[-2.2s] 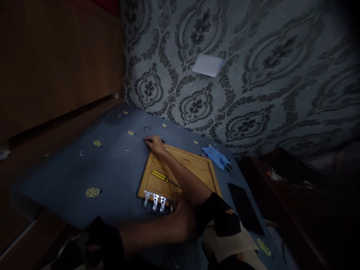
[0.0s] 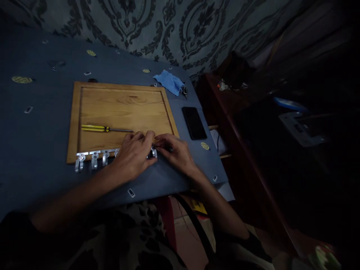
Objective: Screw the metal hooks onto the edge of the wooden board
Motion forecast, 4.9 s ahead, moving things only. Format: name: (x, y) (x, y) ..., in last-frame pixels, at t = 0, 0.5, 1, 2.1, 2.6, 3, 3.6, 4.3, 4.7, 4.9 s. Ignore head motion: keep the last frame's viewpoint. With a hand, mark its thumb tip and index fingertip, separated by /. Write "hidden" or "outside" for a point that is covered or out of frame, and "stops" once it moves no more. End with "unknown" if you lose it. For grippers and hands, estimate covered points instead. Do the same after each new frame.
left hand: (152, 157)/(153, 142) (153, 157)/(153, 143) (153, 157)/(154, 139) (153, 156)/(155, 138) (153, 156)/(155, 138) (153, 156)/(156, 138) (151, 155)/(150, 148) (151, 155)/(153, 149) stops
right hand: (156, 147)/(153, 140) (157, 147)/(150, 143) (158, 150)/(154, 143) (160, 158)/(149, 153) stops

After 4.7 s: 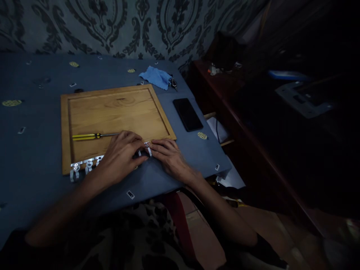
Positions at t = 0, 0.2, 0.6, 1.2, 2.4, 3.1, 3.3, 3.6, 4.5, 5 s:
yellow and black screwdriver: (95, 136) (95, 136) (95, 136) (96, 135) (76, 114) (137, 123) (141, 124) (145, 125) stops
left hand: (145, 156)/(147, 149) (145, 156)/(146, 148) (139, 143)/(137, 138) (97, 135)/(95, 130) (86, 112)/(75, 104) (140, 113)/(142, 101) (144, 116)/(148, 103) (148, 120)/(154, 108) (149, 123)/(153, 111) (150, 124)/(154, 111)

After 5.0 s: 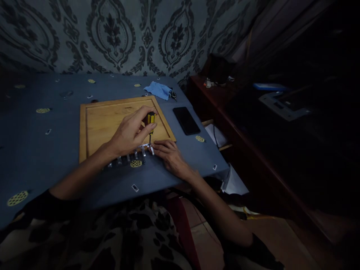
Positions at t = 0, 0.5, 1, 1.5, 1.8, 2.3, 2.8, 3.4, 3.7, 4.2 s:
left hand: (154, 124)/(157, 115) (156, 127)/(159, 118) (159, 130)/(161, 120) (158, 129)/(166, 115) (161, 126)/(168, 116) (158, 124)/(167, 115) (158, 126)/(169, 118) (155, 119)/(164, 112) (156, 121)/(165, 115) (157, 123)/(165, 117)

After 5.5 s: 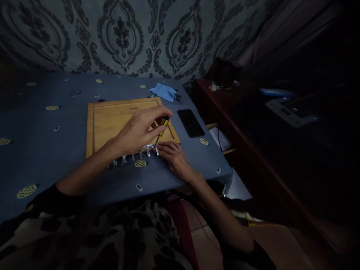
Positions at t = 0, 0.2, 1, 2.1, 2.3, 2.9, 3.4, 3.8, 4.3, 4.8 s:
left hand: (164, 125)/(173, 119) (166, 127)/(173, 121) (163, 124)/(169, 117) (164, 126)/(169, 118) (164, 125)/(168, 118) (164, 124)/(169, 118) (164, 123)/(166, 117) (164, 125)/(167, 119) (166, 126)/(169, 119) (166, 125)/(166, 118)

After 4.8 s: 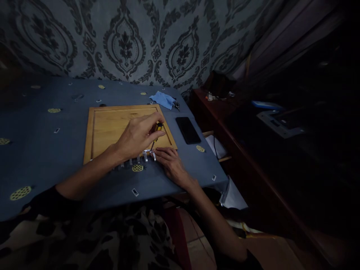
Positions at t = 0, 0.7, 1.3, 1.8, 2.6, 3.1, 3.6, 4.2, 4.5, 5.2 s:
left hand: (163, 131)/(164, 125) (161, 132)/(165, 130) (158, 124)/(161, 120) (160, 129)/(164, 126) (162, 132)/(166, 128) (166, 134)/(167, 128) (165, 133)/(168, 127) (161, 130)/(168, 126) stops

